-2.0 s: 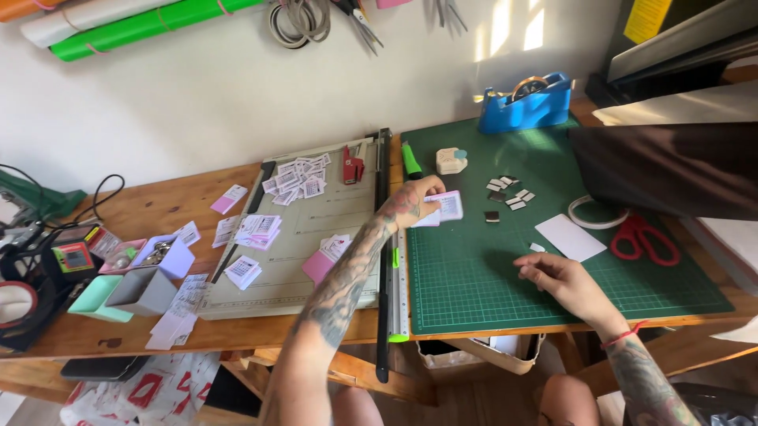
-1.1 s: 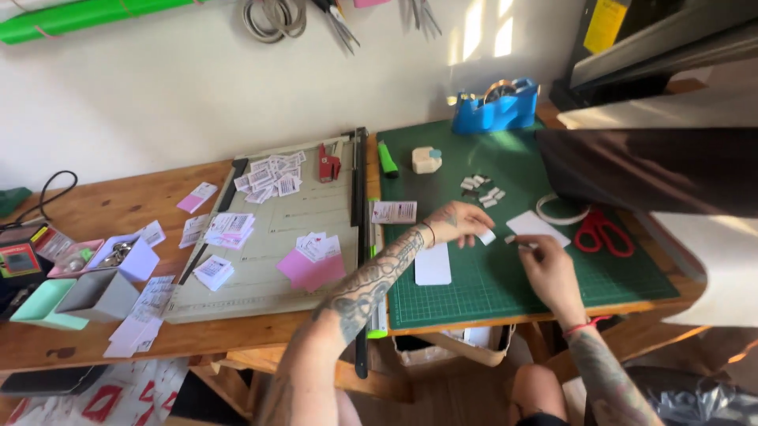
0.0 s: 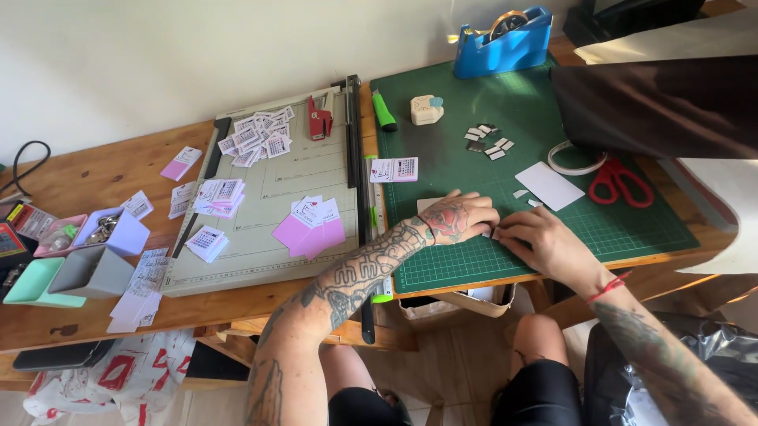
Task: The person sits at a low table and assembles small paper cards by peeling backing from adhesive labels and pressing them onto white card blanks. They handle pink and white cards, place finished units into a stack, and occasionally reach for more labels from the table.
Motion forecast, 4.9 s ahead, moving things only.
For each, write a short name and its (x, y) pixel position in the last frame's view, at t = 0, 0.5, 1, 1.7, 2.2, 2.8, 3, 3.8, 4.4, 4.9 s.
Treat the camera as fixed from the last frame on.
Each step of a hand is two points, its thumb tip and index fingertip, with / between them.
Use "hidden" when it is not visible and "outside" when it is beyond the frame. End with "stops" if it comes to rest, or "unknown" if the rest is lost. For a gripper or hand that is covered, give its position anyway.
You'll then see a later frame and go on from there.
small black adhesive magnet square: (491, 232) (493, 234) (493, 233) (491, 234) (493, 234) (495, 234) (492, 240) stops
small white backing strip: hidden (486, 235) (487, 234) (467, 242) hidden hidden hidden hidden hidden hidden
small white backing strip: hidden hidden hidden (497, 234) (497, 234) (497, 234) (496, 240) (492, 251) (492, 250) (534, 227)
left hand: (487, 228)/(490, 227) (490, 231)/(500, 226) (490, 231)/(493, 228) (464, 239)/(459, 237) (524, 223)/(521, 221) (480, 230)/(487, 230) (474, 261)/(483, 248) stops
right hand: (498, 242)/(498, 237) (503, 255)/(502, 240) (505, 253)/(502, 241) (504, 252)/(500, 241) (509, 248)/(508, 241) (506, 247)/(502, 238) (506, 249)/(502, 244) (496, 246)/(496, 246) (496, 244)/(495, 242) (546, 225)/(542, 220)

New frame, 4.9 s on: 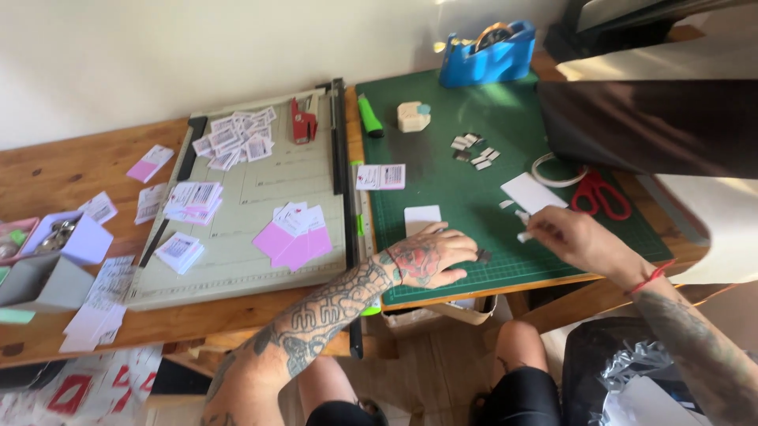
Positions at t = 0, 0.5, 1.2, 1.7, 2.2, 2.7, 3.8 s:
white rounded card: (423, 219) (423, 219) (423, 219) (430, 235) (448, 219) (459, 252) (465, 253)
small black adhesive magnet square: (483, 256) (485, 242) (492, 232) (526, 222) (531, 215) (454, 229) (458, 234)
small white backing strip: (523, 237) (532, 223) hidden hidden hidden hidden hidden
left hand: (464, 274)/(474, 262) (469, 259)/(477, 247) (443, 194)/(459, 210) (421, 247)/(414, 248) (437, 217)/(420, 229) (426, 232)/(426, 231) (438, 255)/(450, 247)
right hand: (535, 235)/(531, 230) (522, 235)/(517, 220) (494, 236)/(494, 230) (536, 227)/(537, 229) (542, 215)/(542, 225) (464, 223)/(467, 229) (462, 228)/(465, 232)

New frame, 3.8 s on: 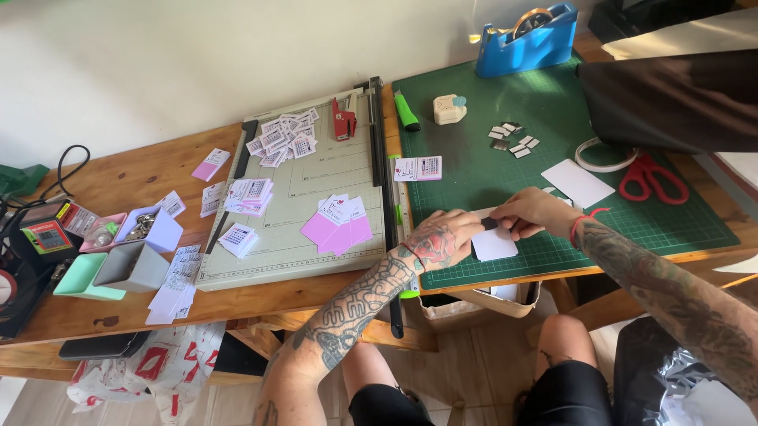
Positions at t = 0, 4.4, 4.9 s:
left hand: (468, 242)/(480, 235) (471, 135)/(471, 144) (492, 147)/(481, 142)

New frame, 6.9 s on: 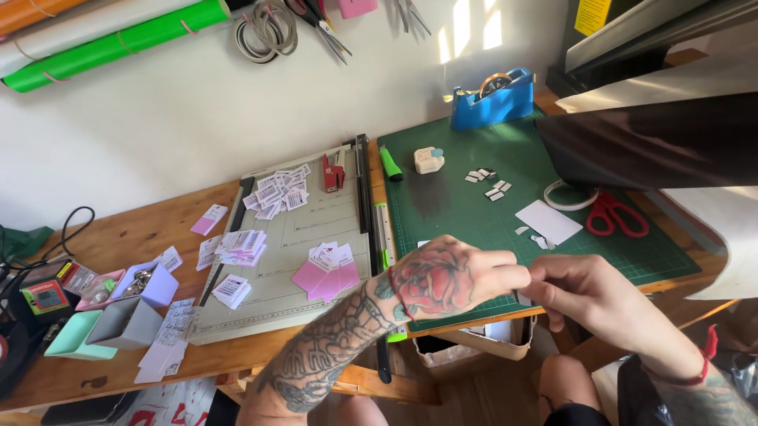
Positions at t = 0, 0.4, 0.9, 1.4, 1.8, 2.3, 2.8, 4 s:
small black adhesive magnet square: (522, 295) (523, 294) outside outside outside outside outside outside
left hand: (506, 278)/(508, 282) (510, 285)/(495, 284) (619, 315)/(613, 316) outside outside outside outside outside
right hand: (525, 285)/(533, 309) (525, 285)/(526, 308) outside outside outside outside outside outside

